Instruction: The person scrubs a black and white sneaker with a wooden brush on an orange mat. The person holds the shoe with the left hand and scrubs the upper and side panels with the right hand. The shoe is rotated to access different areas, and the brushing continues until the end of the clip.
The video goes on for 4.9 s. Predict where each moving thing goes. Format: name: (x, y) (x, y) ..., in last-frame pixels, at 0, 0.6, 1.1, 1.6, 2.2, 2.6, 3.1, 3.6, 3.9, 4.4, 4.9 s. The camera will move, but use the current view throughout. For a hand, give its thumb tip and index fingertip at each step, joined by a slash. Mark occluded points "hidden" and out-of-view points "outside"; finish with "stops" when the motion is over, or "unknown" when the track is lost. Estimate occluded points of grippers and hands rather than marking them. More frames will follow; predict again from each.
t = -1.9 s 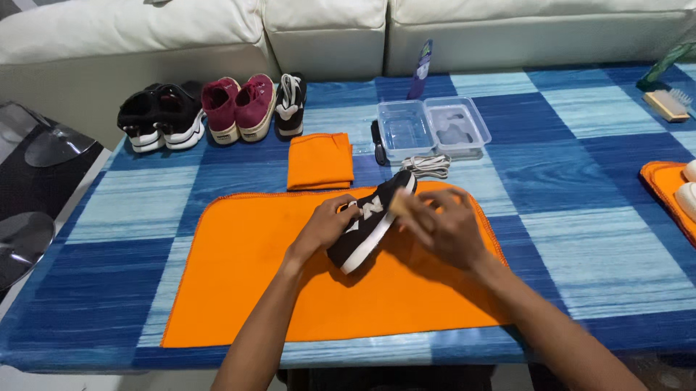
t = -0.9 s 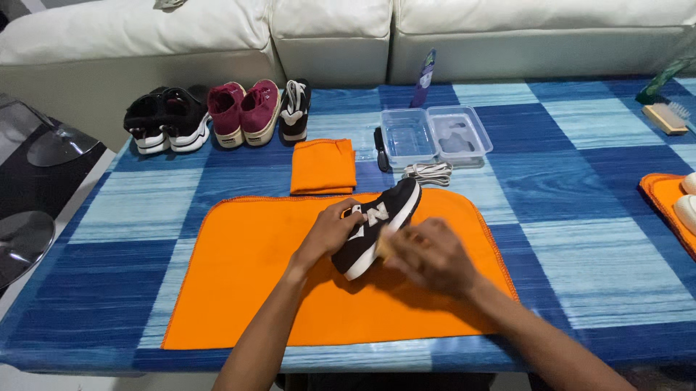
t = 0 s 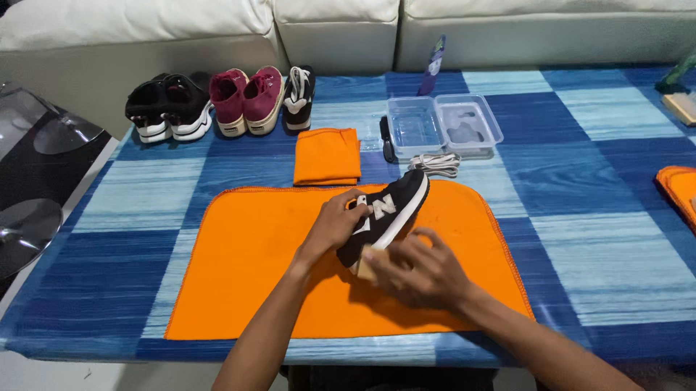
wooden scrub brush: (376, 267) (378, 263) (378, 264) (384, 256) (385, 257) (403, 231) (391, 248) (388, 254) (394, 249) (399, 237) (401, 234)
right hand: (375, 273)/(371, 261) (378, 270)/(371, 257) (381, 273)/(368, 258) (388, 260)/(378, 250) (386, 266)/(379, 251) (395, 241)/(393, 217) (387, 254)/(384, 237) (386, 266)/(384, 250) (390, 256)/(386, 238) (395, 249)/(393, 230) (396, 244)/(394, 224)

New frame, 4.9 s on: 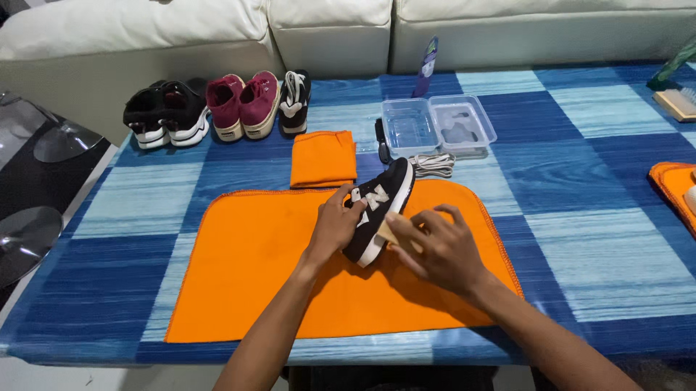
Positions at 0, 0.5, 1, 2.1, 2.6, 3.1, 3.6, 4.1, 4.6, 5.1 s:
black and white sneaker with N logo: (378, 212) (379, 213) (379, 211) (382, 213) (382, 213) (384, 227) (369, 225) (369, 226) (374, 227) (375, 227)
wooden scrub brush: (398, 234) (379, 259) (373, 269) (389, 252) (409, 230) (396, 261) (426, 218) (429, 213) (418, 226) (390, 257)
left hand: (362, 203)/(360, 193) (364, 202)/(358, 188) (364, 199)/(357, 187) (366, 204)/(359, 193) (367, 203)/(364, 194) (373, 213)/(376, 201) (355, 214)/(361, 198) (360, 215)/(365, 197) (364, 213)/(367, 198) (367, 215)/(369, 201)
right hand: (393, 244)/(391, 224) (383, 262)/(371, 245) (373, 280)/(363, 263) (389, 259)/(384, 243) (404, 237)/(400, 215) (388, 271)/(383, 249) (418, 226)/(415, 201) (422, 221)/(420, 194) (408, 232)/(408, 213) (385, 267)/(381, 246)

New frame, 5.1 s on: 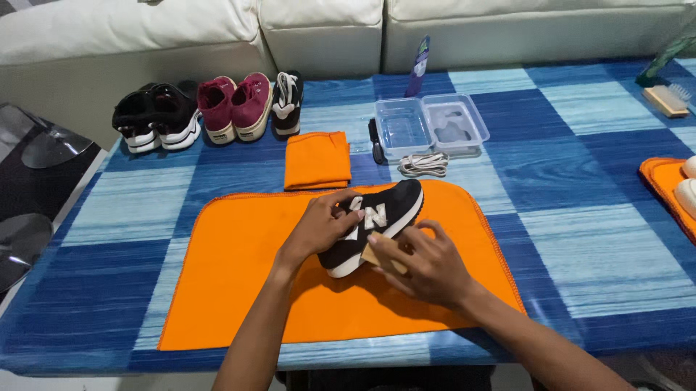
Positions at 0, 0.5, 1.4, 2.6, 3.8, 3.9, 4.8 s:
black and white sneaker with N logo: (369, 227) (363, 222) (360, 235) stops
wooden scrub brush: (384, 256) (427, 202) (397, 228) (392, 229) (420, 210) (411, 217) (433, 203)
left hand: (360, 215)/(362, 201) (350, 207)/(351, 193) (348, 208)/(353, 197) (351, 214)/(357, 208) stops
right hand: (379, 266)/(375, 245) (421, 212)/(419, 187) (404, 242)/(387, 234) (402, 237)/(379, 235) (430, 214)/(412, 202) (421, 226)/(401, 218) (440, 203)/(424, 192)

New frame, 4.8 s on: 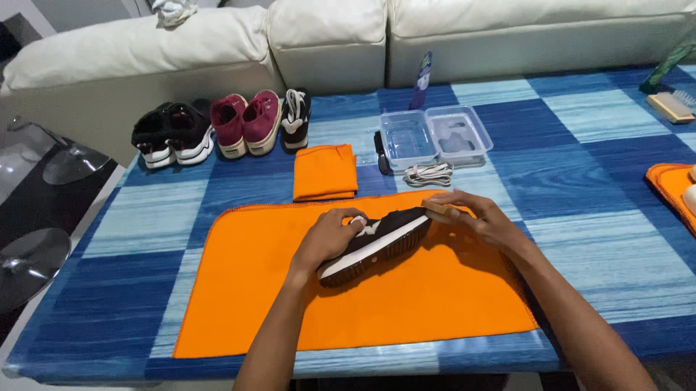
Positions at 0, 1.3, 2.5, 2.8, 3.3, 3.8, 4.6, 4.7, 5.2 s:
black and white sneaker with N logo: (372, 245) (372, 246) (372, 247) (373, 247) (374, 247) (374, 246) (376, 246) (377, 246) (391, 242)
wooden scrub brush: (440, 211) (428, 215) (419, 223) (436, 212) (434, 217) (436, 213) (437, 215) (427, 222) (438, 218)
left hand: (362, 222)/(367, 217) (363, 221)/(368, 217) (361, 223)/(369, 216) (363, 223)/(370, 216) (362, 222)/(372, 216) (362, 221)/(370, 215) (365, 219)/(369, 216) (361, 218)/(366, 212) (373, 213)/(378, 205)
right hand: (447, 210)/(431, 199) (427, 224)/(417, 208) (416, 241)/(401, 221) (442, 214)/(423, 201) (433, 226)/(419, 206) (434, 225)/(422, 205) (433, 228)/(422, 206) (423, 241)/(410, 219) (427, 239)/(417, 218)

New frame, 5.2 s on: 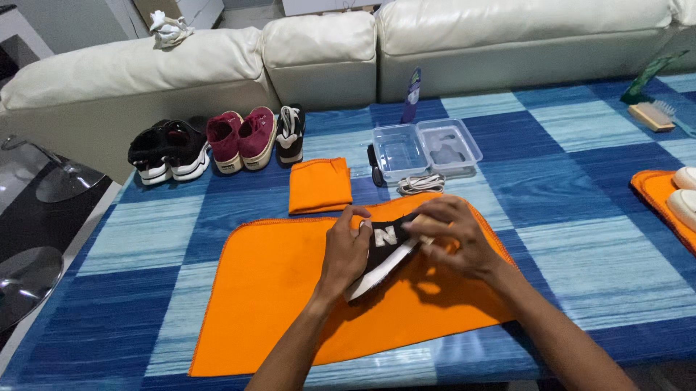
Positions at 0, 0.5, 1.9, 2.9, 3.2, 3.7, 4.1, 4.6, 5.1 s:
wooden scrub brush: (428, 229) (441, 214) (413, 248) (419, 229) (384, 279) (386, 275) (405, 249) (414, 237) (405, 243)
left hand: (364, 226)/(370, 218) (354, 225)/(360, 216) (374, 241)/(382, 233) (379, 243)/(384, 236) (379, 238)/(383, 231) (380, 235)/(382, 238) stops
right hand: (418, 250)/(408, 229) (436, 225)/(427, 206) (400, 290)/(381, 272) (412, 250)/(401, 228) (376, 322)/(353, 306) (380, 313)/(359, 301) (391, 284)/(375, 268) (400, 266)/(386, 248) (394, 278)/(378, 258)

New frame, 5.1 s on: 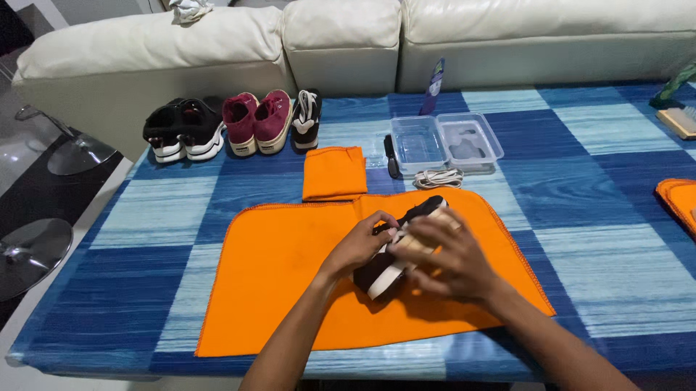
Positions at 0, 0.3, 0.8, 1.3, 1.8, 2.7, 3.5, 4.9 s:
wooden scrub brush: (422, 237) (388, 277) (396, 269) (401, 264) (400, 262) (388, 277) (396, 269) (402, 267)
right hand: (409, 271)/(394, 250) (374, 319)/(353, 303) (377, 303)/(362, 288) (379, 293)/(367, 276) (381, 294)/(366, 275) (374, 320)/(356, 302) (379, 302)/(364, 290) (384, 315)/(365, 290)

